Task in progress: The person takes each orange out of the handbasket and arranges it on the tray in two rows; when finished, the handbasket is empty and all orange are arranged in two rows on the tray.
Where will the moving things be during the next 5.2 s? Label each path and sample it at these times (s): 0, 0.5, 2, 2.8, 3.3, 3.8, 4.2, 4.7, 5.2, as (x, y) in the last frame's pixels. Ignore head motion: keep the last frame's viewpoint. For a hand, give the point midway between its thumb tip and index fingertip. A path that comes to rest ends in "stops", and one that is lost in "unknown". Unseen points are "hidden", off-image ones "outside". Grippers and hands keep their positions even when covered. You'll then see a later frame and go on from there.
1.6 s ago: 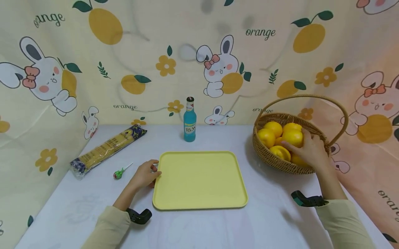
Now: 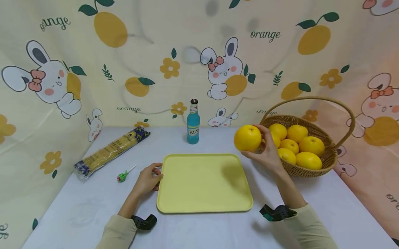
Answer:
orange: (247, 138) (204, 158) (170, 155) (170, 156) (168, 166) (170, 163) (172, 159) stops
right hand: (253, 139) (209, 157) (175, 155) (180, 154) (176, 164) (177, 161) (176, 154) (179, 156) (174, 154)

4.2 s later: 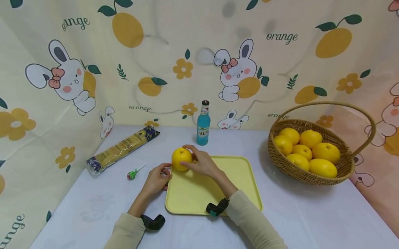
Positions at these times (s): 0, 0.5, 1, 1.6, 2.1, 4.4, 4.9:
right hand: (186, 154) (188, 156) (184, 155) (184, 153) (199, 150) unknown

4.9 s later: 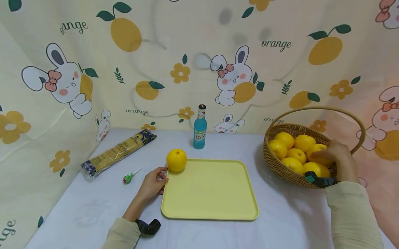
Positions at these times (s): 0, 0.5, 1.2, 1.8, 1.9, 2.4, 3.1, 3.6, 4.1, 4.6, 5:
orange: hidden (310, 141) (248, 152) (206, 162) (203, 163) (198, 162) stops

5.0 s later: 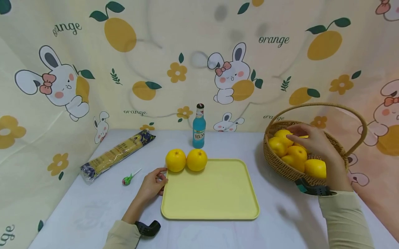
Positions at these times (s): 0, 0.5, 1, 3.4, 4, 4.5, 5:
orange: (305, 142) (305, 142) (305, 143) (309, 136) (293, 137) (255, 145) (225, 159)
right hand: (291, 133) (304, 130) (311, 131) (313, 132) (296, 132) (257, 142) (227, 157)

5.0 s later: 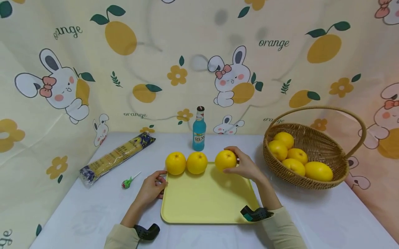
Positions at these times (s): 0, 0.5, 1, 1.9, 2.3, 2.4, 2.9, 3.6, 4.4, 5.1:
orange: (226, 161) (220, 165) stops
right hand: (228, 159) (222, 161) (223, 163) (224, 162) (224, 163) (223, 162) (233, 155) (281, 133) (294, 130) (295, 133)

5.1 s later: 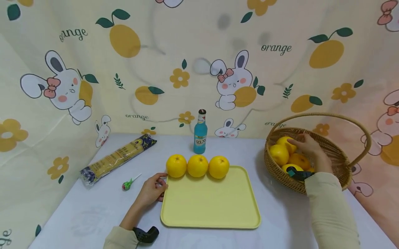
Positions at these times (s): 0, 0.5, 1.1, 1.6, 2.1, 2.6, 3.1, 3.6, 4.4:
orange: (286, 145) (286, 145) (289, 142) (291, 138) (290, 136) (280, 148) (253, 156) (242, 164) (240, 168)
right hand: (297, 137) (293, 142) (296, 137) (293, 134) (294, 135) (283, 144) (255, 152) (245, 160) (242, 165)

